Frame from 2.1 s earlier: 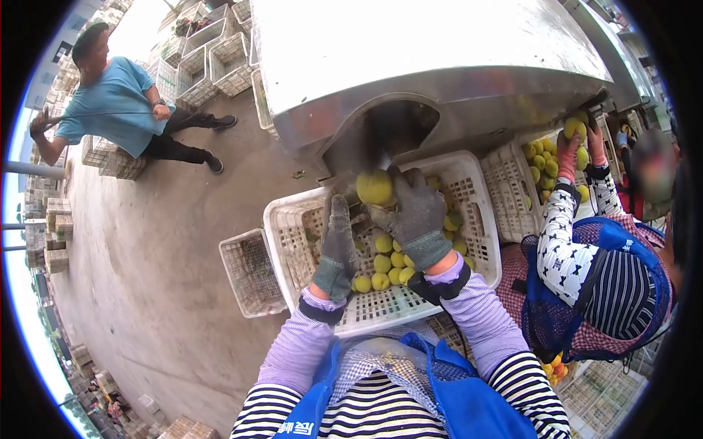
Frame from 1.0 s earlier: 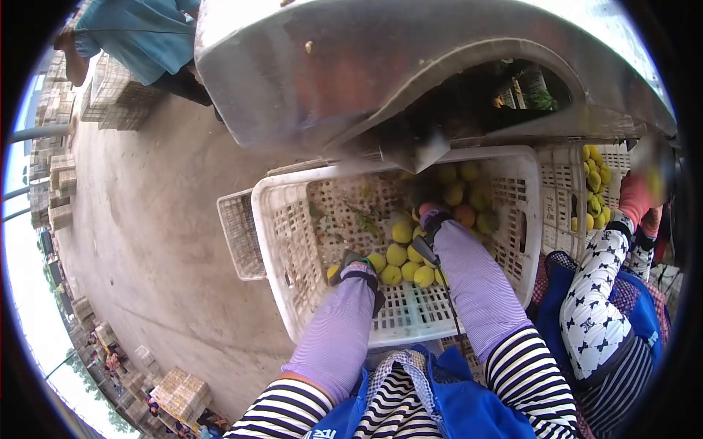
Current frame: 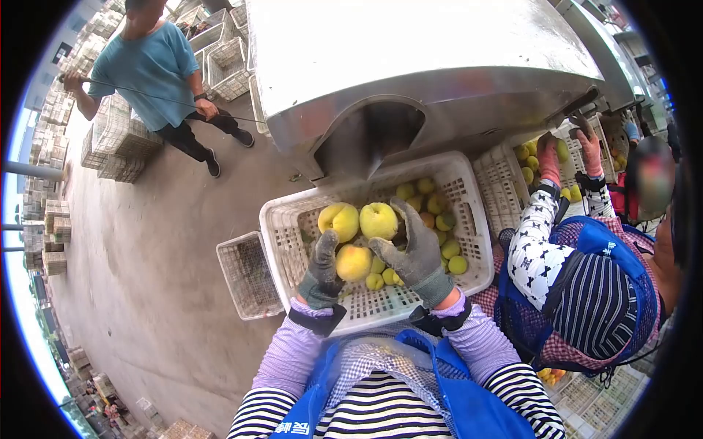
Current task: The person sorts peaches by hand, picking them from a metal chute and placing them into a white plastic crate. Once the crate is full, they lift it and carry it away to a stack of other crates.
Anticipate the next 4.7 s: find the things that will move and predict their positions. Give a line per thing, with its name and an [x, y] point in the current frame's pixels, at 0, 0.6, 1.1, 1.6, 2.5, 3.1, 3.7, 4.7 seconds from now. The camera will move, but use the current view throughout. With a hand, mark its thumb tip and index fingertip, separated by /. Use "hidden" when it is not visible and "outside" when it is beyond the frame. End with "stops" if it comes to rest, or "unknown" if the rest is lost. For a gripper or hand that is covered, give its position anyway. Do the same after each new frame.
yellow-green peach: [378, 221] [358, 154] hidden hidden hidden hidden hidden hidden
yellow-green peach: [338, 222] [326, 213] [333, 208] [357, 171] hidden hidden hidden hidden
yellow peach: [353, 262] [331, 252] [333, 257] [340, 240] [367, 211] [361, 166] hidden hidden
left hand: [333, 229]/[355, 211] [315, 216]/[328, 200] [311, 213]/[337, 200] [339, 223]/[330, 197] [333, 205]/[359, 196] [341, 201]/[337, 186] [383, 224]/[362, 217] [346, 171]/[381, 172]
right hand: [375, 243]/[394, 199] [350, 162]/[370, 147] [338, 242]/[348, 183] [347, 184]/[373, 155] [367, 224]/[368, 194] [356, 181]/[374, 155] [412, 203]/[418, 193] [401, 202]/[410, 167]

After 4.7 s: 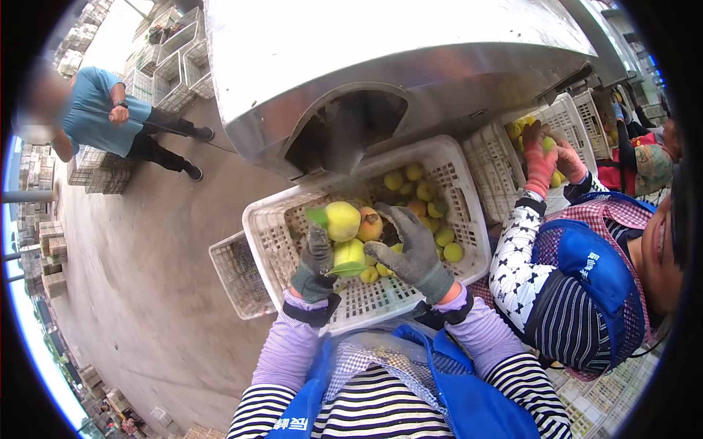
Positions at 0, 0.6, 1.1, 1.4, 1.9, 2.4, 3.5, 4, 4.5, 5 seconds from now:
reddish peach: [369, 224] [373, 206] hidden hidden hidden hidden hidden hidden hidden hidden
yellow-green peach: [341, 221] [325, 230] [321, 231] [324, 226] [354, 228] [371, 223] hidden hidden hidden hidden
green peach with leaf: [348, 257] [341, 262] [325, 268] [321, 265] [348, 267] [362, 266] [348, 259] [366, 241] [324, 129] hidden
left hand: [311, 224]/[352, 206] [298, 238]/[332, 214] [301, 238]/[316, 218] [306, 235]/[324, 210] [348, 239]/[349, 213] [355, 227]/[360, 208] [334, 258]/[339, 235] [342, 249]/[346, 238] [343, 229]/[340, 223] [377, 242]/[368, 242]
right hand: [373, 244]/[382, 203] [362, 224]/[384, 185] [324, 169]/[333, 146] [331, 218]/[338, 167] [366, 250]/[374, 207] [371, 243]/[388, 201] [348, 280]/[354, 233] [357, 260]/[374, 219] [338, 164]/[346, 142] [412, 215]/[416, 210]

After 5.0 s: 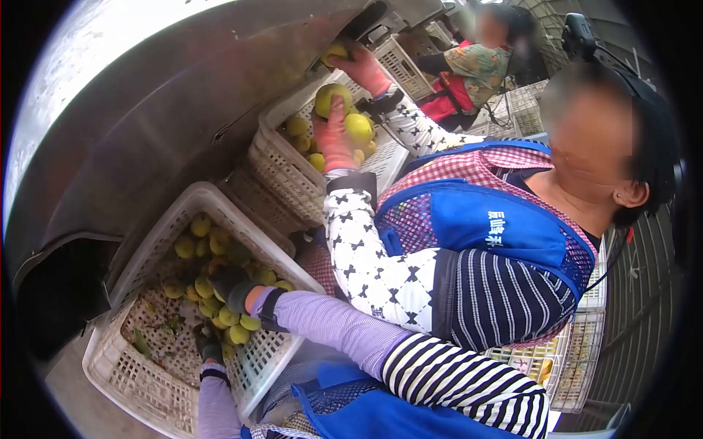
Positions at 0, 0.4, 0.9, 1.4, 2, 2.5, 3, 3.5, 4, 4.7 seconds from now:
yellow peach: hidden [194, 308] [173, 362] [160, 404] [129, 398] [75, 319] hidden hidden hidden hidden
yellow-green peach: hidden hidden [156, 358] outside [128, 430] [124, 429] [113, 410] [81, 332] hidden hidden
yellow-green peach: hidden hidden [183, 385] outside outside outside outside [147, 418] [133, 399] [109, 366]
left hand: [207, 319]/[202, 322] [213, 329]/[211, 329] [139, 365]/[170, 339] unknown
right hand: [213, 285]/[214, 276] [212, 319]/[195, 312] [192, 371]/[139, 342] [184, 435]/[130, 371] [145, 425]/[111, 361] [77, 333]/[74, 297] [144, 431]/[100, 375] [90, 351]/[82, 309] [141, 424]/[91, 376] [129, 392]/[104, 342]

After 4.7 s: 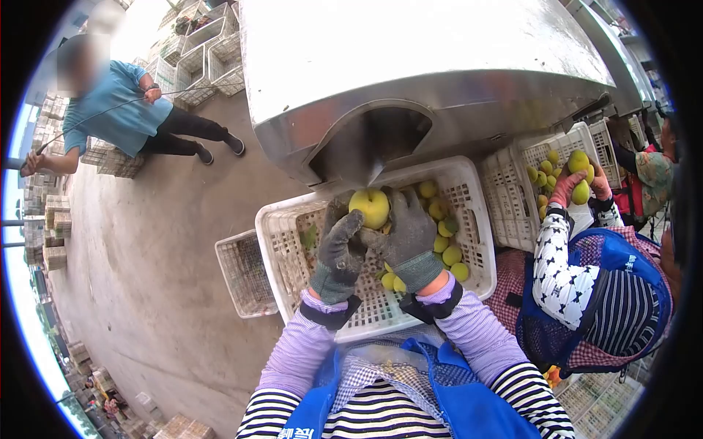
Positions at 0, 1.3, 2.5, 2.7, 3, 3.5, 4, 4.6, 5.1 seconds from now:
green peach with leaf: hidden hidden [338, 252] [341, 239] [371, 226] [373, 215] hidden hidden hidden
left hand: [352, 220]/[358, 197] [388, 237]/[390, 234] [324, 240]/[330, 219] [315, 232]/[327, 209] [356, 237]/[350, 213] [342, 229]/[343, 212] [348, 219]/[348, 212] [371, 257]/[364, 247] [327, 302]/[355, 281]
right hand: [358, 235]/[384, 192] [409, 234]/[407, 222] [343, 143]/[366, 122] [342, 235]/[362, 178] [360, 255]/[380, 206] [368, 237]/[389, 195] [390, 169]/[404, 148] [375, 245]/[375, 231] [384, 314]/[373, 285]

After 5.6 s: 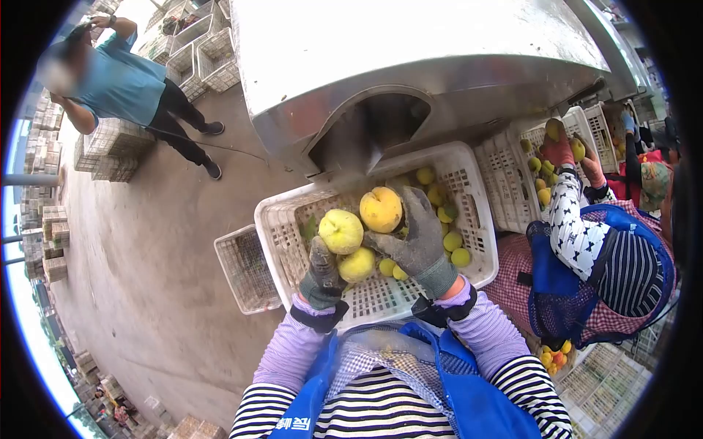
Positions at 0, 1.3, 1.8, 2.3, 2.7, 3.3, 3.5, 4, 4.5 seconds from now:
yellow-green peach: [341, 230] [375, 157] [394, 166] hidden hidden hidden hidden hidden hidden
green peach with dark spots: [356, 264] [369, 204] [383, 219] [364, 215] [385, 170] [403, 179] [393, 146] hidden hidden
left hand: [310, 241]/[358, 216] [366, 160]/[377, 149] [374, 172]/[370, 156] [355, 184]/[350, 163] [394, 181]/[378, 150] [403, 190]/[399, 161] [371, 177]/[391, 164] [367, 187]/[378, 186] [403, 186]/[391, 176]
right hand: [366, 237]/[391, 184] [387, 199]/[381, 127] [396, 194]/[409, 133] [367, 126]/[388, 99] [398, 200]/[408, 120] [399, 212]/[417, 156] [389, 171]/[409, 130] [422, 117]/[431, 108] [415, 184]/[420, 173]

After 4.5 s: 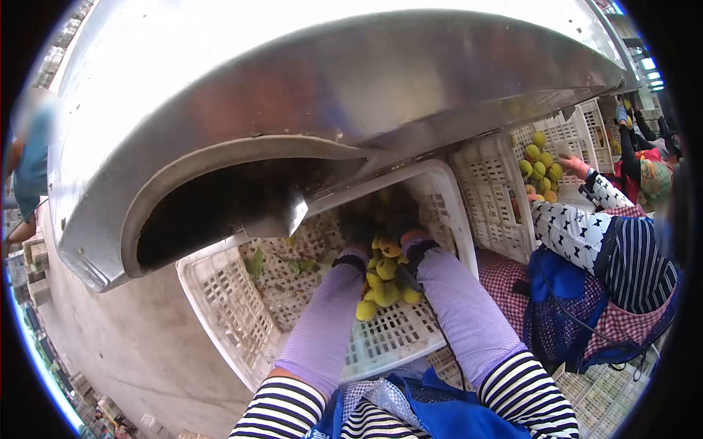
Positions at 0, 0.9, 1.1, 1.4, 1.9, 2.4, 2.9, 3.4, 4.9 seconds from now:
yellow peach: hidden [286, 277] [283, 246] [273, 206] [309, 92] hidden hidden hidden hidden
yellow-green peach: hidden [284, 313] [275, 283] [251, 268] [270, 201] [265, 184] [297, 132] hidden hidden
left hand: [368, 203]/[355, 192] [283, 294]/[288, 265] [264, 278]/[277, 252] [236, 217]/[256, 199] [257, 180]/[268, 167] [236, 186]/[267, 157] [255, 152]/[272, 147] [320, 238]/[306, 227] [283, 165]/[275, 130]
right hand: [381, 196]/[388, 186] [289, 285]/[289, 253] [281, 309]/[292, 242] [260, 242]/[286, 180] [296, 100]/[322, 81] [265, 222]/[302, 149] [285, 156]/[321, 106] [345, 129]/[358, 118] [296, 133]/[332, 85]

